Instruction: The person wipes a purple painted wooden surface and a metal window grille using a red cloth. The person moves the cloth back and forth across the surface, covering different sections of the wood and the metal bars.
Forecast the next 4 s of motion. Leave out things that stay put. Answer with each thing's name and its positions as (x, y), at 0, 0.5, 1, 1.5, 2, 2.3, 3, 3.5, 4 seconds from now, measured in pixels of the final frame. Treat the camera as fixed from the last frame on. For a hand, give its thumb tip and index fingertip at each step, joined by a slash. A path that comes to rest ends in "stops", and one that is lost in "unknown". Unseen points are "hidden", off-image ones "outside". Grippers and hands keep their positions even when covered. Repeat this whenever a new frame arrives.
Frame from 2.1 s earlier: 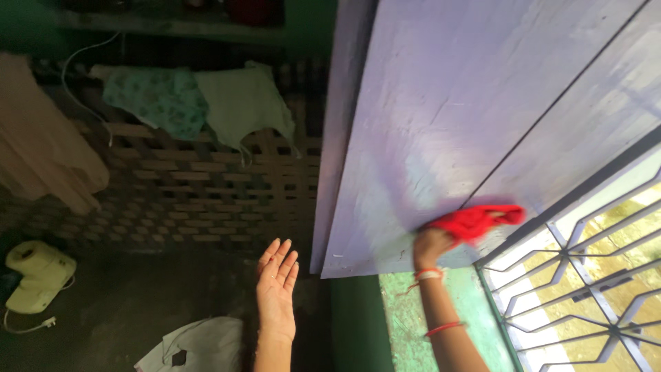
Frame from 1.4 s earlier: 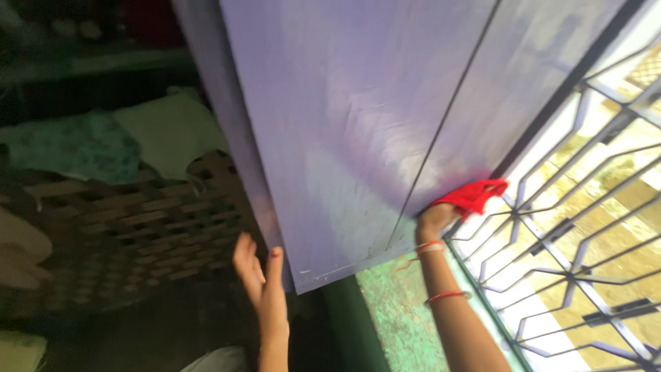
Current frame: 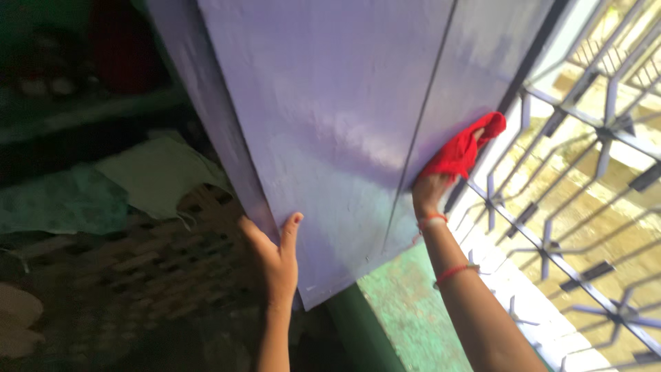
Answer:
red cloth: (461, 150) (306, 208) (472, 138) (304, 232) (339, 250) (334, 225) (308, 157) (295, 220) (294, 210)
left hand: (298, 216)/(260, 210) (258, 224)/(264, 228) (248, 231)/(258, 248) (257, 241)/(263, 234) (358, 309)/(307, 263) (347, 241)/(326, 205) (334, 204)/(316, 154) (318, 232)/(312, 204) (322, 227)/(314, 197)
right hand: (441, 157)/(462, 140) (293, 228)/(299, 201) (444, 155)/(472, 135) (294, 259)/(296, 225) (341, 240)/(334, 220) (386, 226)/(366, 202) (416, 144)/(449, 82) (418, 142)/(449, 84) (414, 142)/(444, 85)

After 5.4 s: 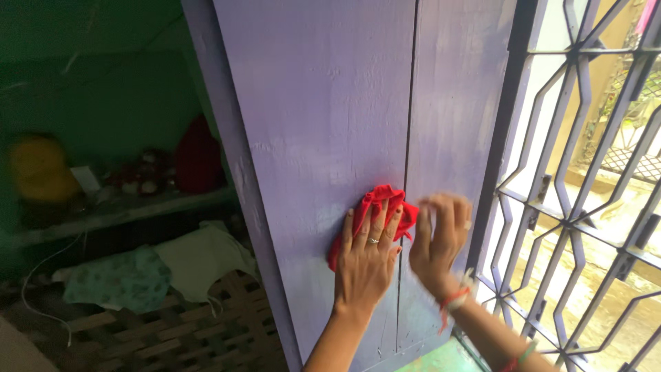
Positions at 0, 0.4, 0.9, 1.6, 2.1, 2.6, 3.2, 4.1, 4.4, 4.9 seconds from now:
red cloth: (376, 219) (411, 193) (348, 196) (366, 208) (468, 184) (314, 208) (403, 167) (394, 130) (284, 190) (465, 125)
left hand: (399, 245)/(397, 204) (319, 225)/(327, 201) (265, 193)/(233, 188) (271, 196)/(238, 195) (265, 197)/(233, 195) (266, 200)/(235, 195) (267, 198)/(236, 196) (211, 158)/(227, 170) stops
right hand: (423, 207)/(418, 202) (377, 207)/(403, 177) (324, 241)/(327, 198) (342, 245)/(355, 207) (433, 196)/(463, 165) (306, 250)/(310, 205) (367, 198)/(394, 161) (355, 164)/(385, 119) (278, 235)/(272, 185) (430, 127)/(468, 99)

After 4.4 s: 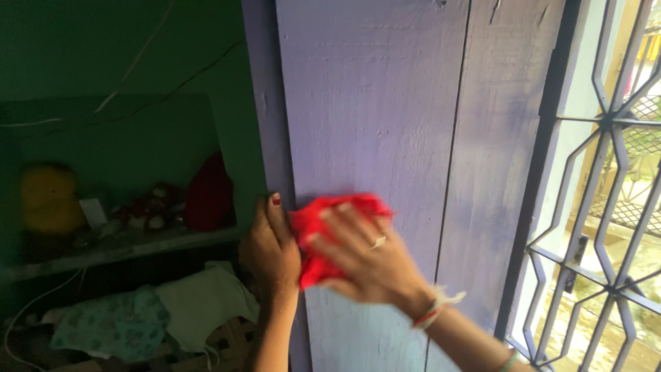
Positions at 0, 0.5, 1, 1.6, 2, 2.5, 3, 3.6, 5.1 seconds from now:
red cloth: (336, 232) (513, 180) (393, 196) (411, 189) (423, 158) (448, 160) (466, 156) (348, 272) (375, 309)
left hand: (274, 198)/(283, 209) (272, 198)/(280, 207) (276, 200)/(283, 211) (274, 199)/(283, 208) (271, 202)/(281, 209) (275, 200)/(283, 209) (273, 201)/(283, 212) (307, 241)/(281, 232) outside/(378, 371)
right hand: (327, 278)/(325, 227) (477, 179)/(514, 156) (366, 244)/(381, 195) (380, 231)/(408, 188) (390, 206)/(414, 153) (410, 190)/(443, 148) (429, 187)/(464, 142) (330, 313)/(345, 271) (375, 319)/(379, 287)

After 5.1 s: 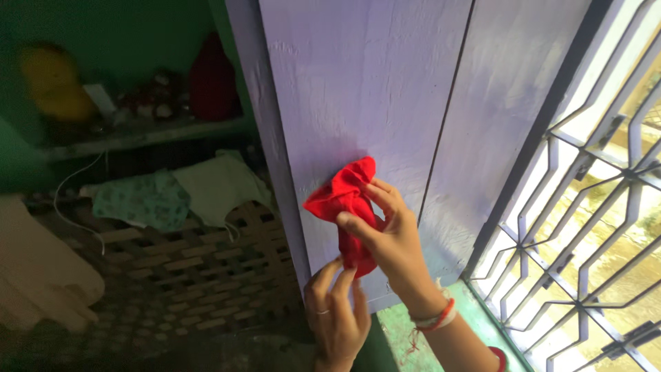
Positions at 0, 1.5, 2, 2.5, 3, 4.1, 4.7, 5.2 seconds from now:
red cloth: (349, 209) (294, 256) (297, 193) (299, 196) (301, 209) (344, 224) (363, 208) (378, 238)
left hand: (351, 279)/(345, 266) (323, 251)/(307, 237) (312, 234)/(293, 205) (318, 220)/(303, 211) (326, 226)/(311, 221) (357, 243)/(345, 225) (373, 230)/(365, 214) (380, 260)/(381, 235)
right hand: (346, 219)/(357, 187) (368, 205)/(390, 173) (369, 203)/(392, 172) (368, 204)/(390, 173) (368, 205)/(391, 174) (382, 213)/(393, 181) (400, 233)/(439, 176) (415, 231)/(425, 222)

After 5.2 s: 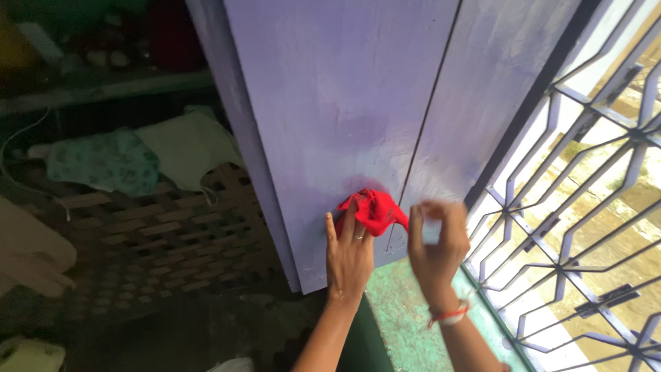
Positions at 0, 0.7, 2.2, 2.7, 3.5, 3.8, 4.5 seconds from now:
red cloth: (370, 212) (359, 188) (410, 214) (432, 208) (447, 192) (476, 158) (475, 174)
left hand: (372, 235)/(374, 209) (305, 211)/(253, 191) (302, 211)/(271, 201) (305, 214)/(271, 203) (305, 215)/(268, 201) stops
right hand: (412, 207)/(423, 198) (356, 200)/(357, 180) (418, 193)/(426, 190) (430, 199)/(449, 191) (441, 184)/(465, 175) (456, 163)/(489, 149) (460, 165)/(491, 159)

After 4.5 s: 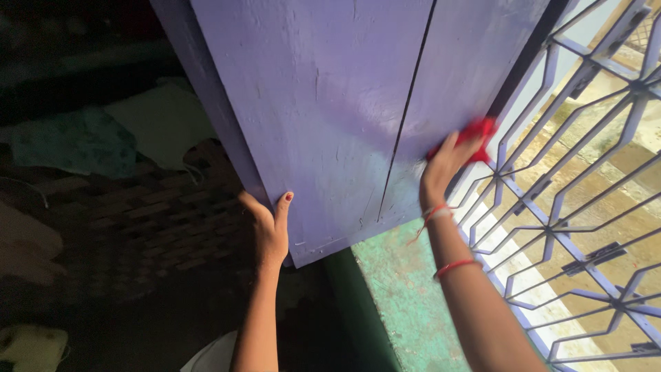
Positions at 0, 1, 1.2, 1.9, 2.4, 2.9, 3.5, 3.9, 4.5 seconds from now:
red cloth: (468, 142) (411, 182) (437, 184) (414, 202) (362, 225) (375, 229) (405, 226) (311, 265) (284, 233)
left hand: (288, 194)/(245, 178) (292, 220)/(254, 213) (294, 222)/(256, 216) (293, 224)/(259, 218) (291, 227)/(260, 217) (291, 228)/(259, 220) (292, 229)/(260, 220) (292, 238)/(271, 229) (260, 278)/(261, 271)
right hand: (452, 133)/(485, 126) (404, 193)/(415, 177) (430, 187)/(432, 180) (408, 205)/(417, 198) (367, 227)/(372, 218) (384, 225)/(391, 216) (405, 219)/(416, 214) (302, 263)/(309, 254) (283, 242)/(268, 230)

